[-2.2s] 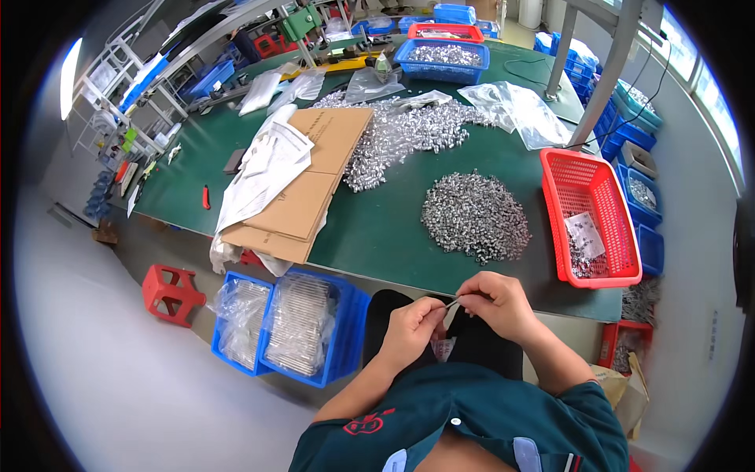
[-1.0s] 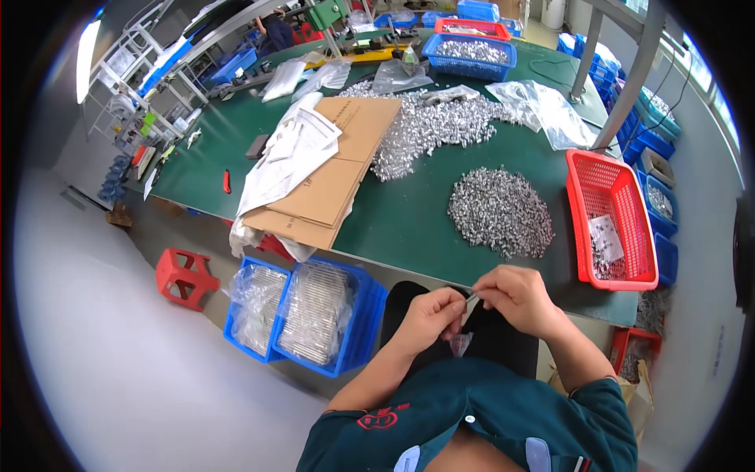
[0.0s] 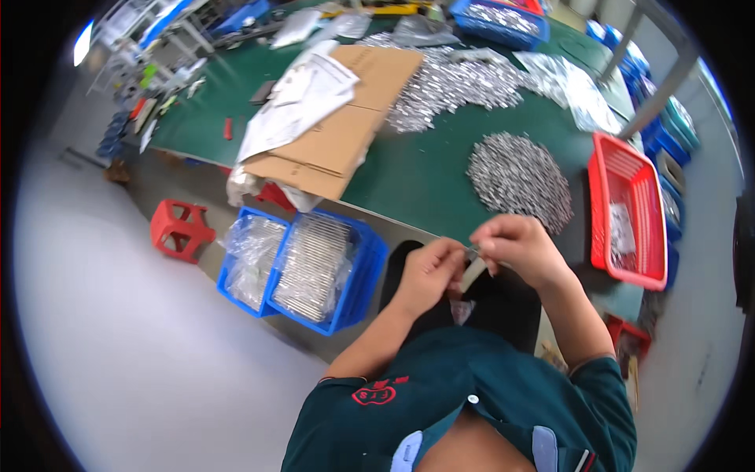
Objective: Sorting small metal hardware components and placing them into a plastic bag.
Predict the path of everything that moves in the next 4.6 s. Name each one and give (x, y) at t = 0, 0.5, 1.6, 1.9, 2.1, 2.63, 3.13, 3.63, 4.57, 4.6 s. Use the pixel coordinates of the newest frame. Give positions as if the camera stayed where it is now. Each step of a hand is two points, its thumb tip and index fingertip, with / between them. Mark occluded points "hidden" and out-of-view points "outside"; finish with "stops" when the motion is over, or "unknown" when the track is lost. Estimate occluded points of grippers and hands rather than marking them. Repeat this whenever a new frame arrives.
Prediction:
thin metal pin tool: (471, 249) (472, 253) (474, 245) (474, 231) (473, 231) (454, 176) (442, 187) (446, 187) (393, 173) (393, 175)
clear plastic bag: (547, 76) (547, 76) (547, 76) (547, 76) (547, 76) (547, 76) (550, 76) (551, 67) (430, 146) (428, 152)
left hand: (458, 251)/(465, 257) (459, 257)/(464, 257) (469, 251)/(472, 253) (474, 244)/(475, 241) (471, 241)/(472, 240) (451, 189)/(452, 188) (442, 197)/(444, 196) (443, 197)/(445, 195) (394, 180)/(396, 172) (394, 182)/(394, 173)
right hand: (483, 243)/(476, 241) (489, 239)/(481, 246) (486, 241)/(486, 231) (481, 225)/(480, 217) (479, 224)/(481, 213) (547, 109)/(550, 106) (552, 89)/(555, 85) (564, 75)/(563, 75) (473, 147)/(466, 140) (471, 153)/(463, 146)

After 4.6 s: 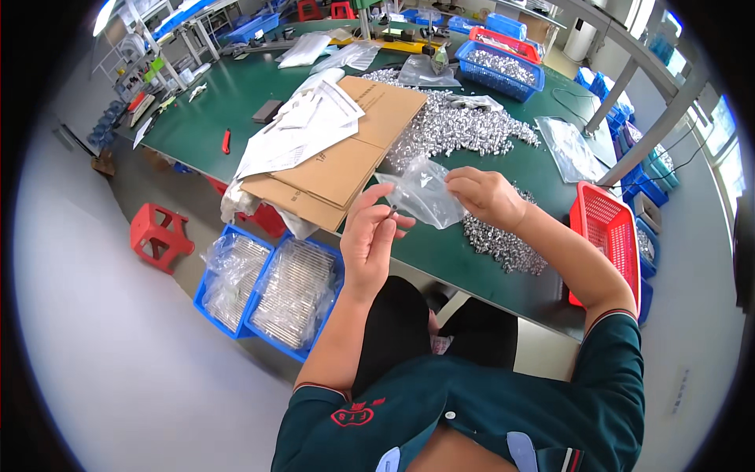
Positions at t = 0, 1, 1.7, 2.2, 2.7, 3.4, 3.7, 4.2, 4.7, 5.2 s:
thin metal pin tool: (392, 212) (420, 239) (461, 261) (413, 231) (376, 209) (386, 203) (390, 214) (428, 252) (444, 292) (406, 268)
clear plastic bag: (423, 192) (415, 202) (415, 203) (429, 232) (421, 204) (402, 207) (411, 211) (420, 214) stops
left hand: (392, 219)/(393, 211) (409, 243)/(408, 238) (443, 259)/(447, 255) (379, 228)/(384, 226) (369, 222)/(366, 218) (381, 213)/(382, 212) (384, 222)/(387, 221) (418, 257)/(416, 256) (433, 296)/(429, 296) (406, 274)/(405, 274)
right hand: (462, 196)/(456, 189) (446, 192)/(438, 176) (450, 240)/(444, 233) (457, 245)/(438, 229) (455, 226)/(461, 212) (418, 235)/(419, 206) (440, 244)/(438, 239) (452, 249)/(449, 237) (456, 290)/(457, 289) (448, 253)/(444, 251)

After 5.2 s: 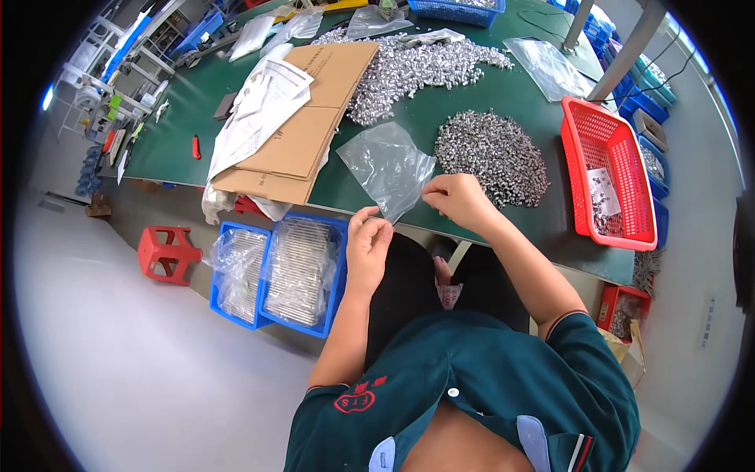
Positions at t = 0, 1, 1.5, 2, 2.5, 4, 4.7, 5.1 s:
thin metal pin tool: (388, 221) (398, 207) (413, 212) (457, 231) (460, 233) (471, 236) (474, 235) (478, 239)
clear plastic bag: (387, 166) (374, 150) stops
small metal nut: hidden hidden hidden hidden hidden hidden (495, 217) (486, 235)
left hand: (389, 227)/(389, 227) (389, 217)/(396, 217) (405, 221)/(413, 223) (448, 237)/(452, 245) (451, 240)/(455, 245) (460, 244)/(466, 248) (465, 241)/(468, 247) (467, 245)/(471, 250)
right hand: (429, 197)/(426, 195) (409, 177)/(402, 165) (490, 167)/(489, 158) (507, 210)/(507, 203) (496, 213)/(497, 207) (505, 216)/(504, 207) (500, 220)/(500, 213) (491, 234)/(488, 230)

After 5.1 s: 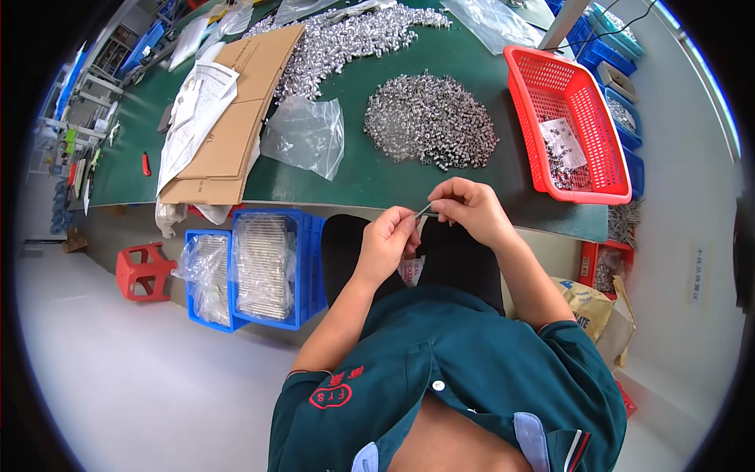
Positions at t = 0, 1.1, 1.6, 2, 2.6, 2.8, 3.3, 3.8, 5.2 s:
thin metal pin tool: (423, 210) (426, 222) (427, 234) (430, 226) (418, 215) (419, 213) (425, 215) (426, 223) (413, 214)
small metal nut: (431, 205) (436, 218) (431, 232) (426, 231) hidden hidden hidden hidden hidden
small metal nut: hidden hidden hidden hidden hidden (448, 179) (434, 210) (434, 219) hidden
left hand: (412, 218)/(418, 223) (413, 226)/(420, 233) (414, 232)/(420, 241) (418, 229)/(425, 240) (406, 223)/(414, 231) (407, 220)/(415, 227) (412, 221)/(418, 226) (412, 228)/(417, 231) (400, 223)/(408, 230)
right hand: (436, 203)/(433, 199) (440, 224)/(440, 210) (440, 232)/(437, 224) (433, 237)/(428, 227) (454, 180)/(453, 171) (454, 181)/(456, 176) (439, 212)/(440, 205) (441, 221)/(442, 212) (446, 173)/(448, 167)

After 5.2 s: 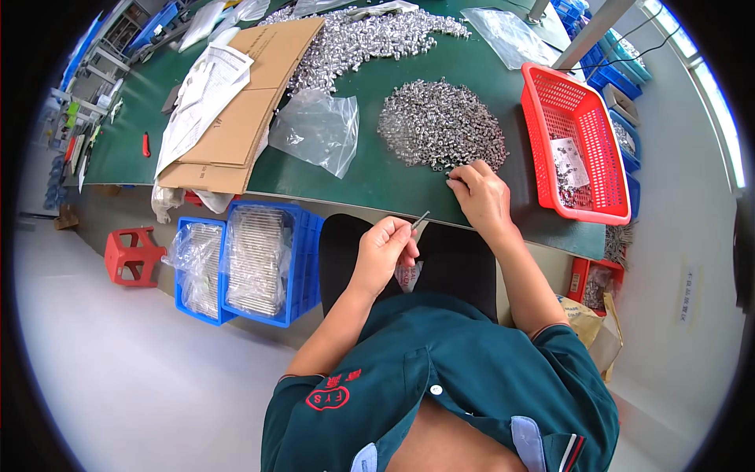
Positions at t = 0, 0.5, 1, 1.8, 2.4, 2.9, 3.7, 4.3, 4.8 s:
thin metal pin tool: (420, 219) (421, 216) (427, 223) (433, 234) (418, 222) (420, 221) (416, 222) (411, 213) (410, 212)
small metal nut: hidden (447, 182) (436, 218) (429, 236) hidden hidden hidden hidden hidden
left hand: (407, 227)/(413, 235) (408, 222)/(414, 230) (415, 227)/(419, 234) (419, 237)/(424, 245) (404, 230)/(410, 237) (406, 229)/(411, 237) (403, 228)/(409, 237) (397, 219)/(406, 226) (399, 221)/(405, 227)
right hand: (455, 182)/(457, 176) (455, 185)/(456, 180) (442, 217)/(443, 212) (439, 238)/(438, 230) (450, 181)/(448, 171) (448, 181)/(449, 171) (439, 180)/(447, 175) (442, 185)/(448, 182) (441, 185)/(448, 181)

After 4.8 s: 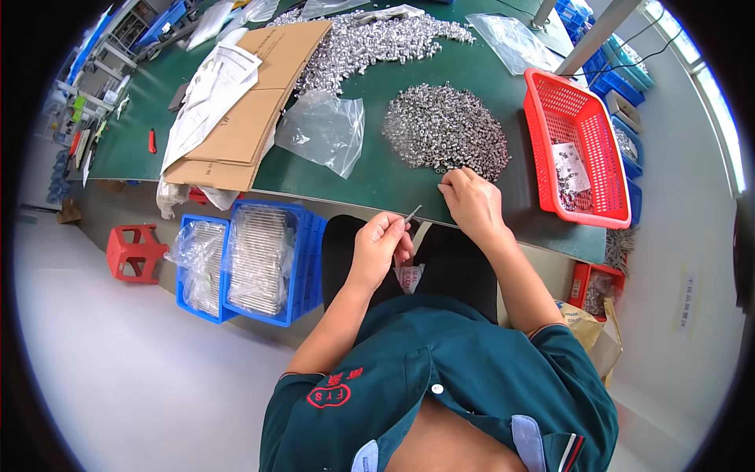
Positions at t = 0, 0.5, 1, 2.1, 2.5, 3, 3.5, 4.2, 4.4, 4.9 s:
thin metal pin tool: (413, 214) (420, 217) (425, 225) (432, 225) (417, 217) (414, 217) (414, 217) (421, 221) (423, 225) (424, 227)
small metal nut: (440, 184) (428, 212) (433, 221) (426, 227) hidden hidden hidden hidden hidden hidden
small metal nut: hidden hidden hidden hidden hidden hidden (437, 190) (428, 214) (431, 221) (432, 223)
left hand: (401, 222)/(407, 228) (406, 224)/(412, 230) (411, 230)/(416, 236) (418, 229)/(424, 236) (403, 225)/(411, 231) (399, 225)/(407, 231) (401, 223)/(409, 229) (407, 228)/(414, 234) stops
right hand: (444, 187)/(450, 184) (433, 212)/(433, 206) (442, 222)/(440, 214) (432, 232)/(434, 225) (459, 185)/(457, 172) (446, 184)/(447, 175) (445, 192)/(444, 184) (434, 213)/(432, 209) (438, 219)/(436, 212) (442, 223)/(442, 215)

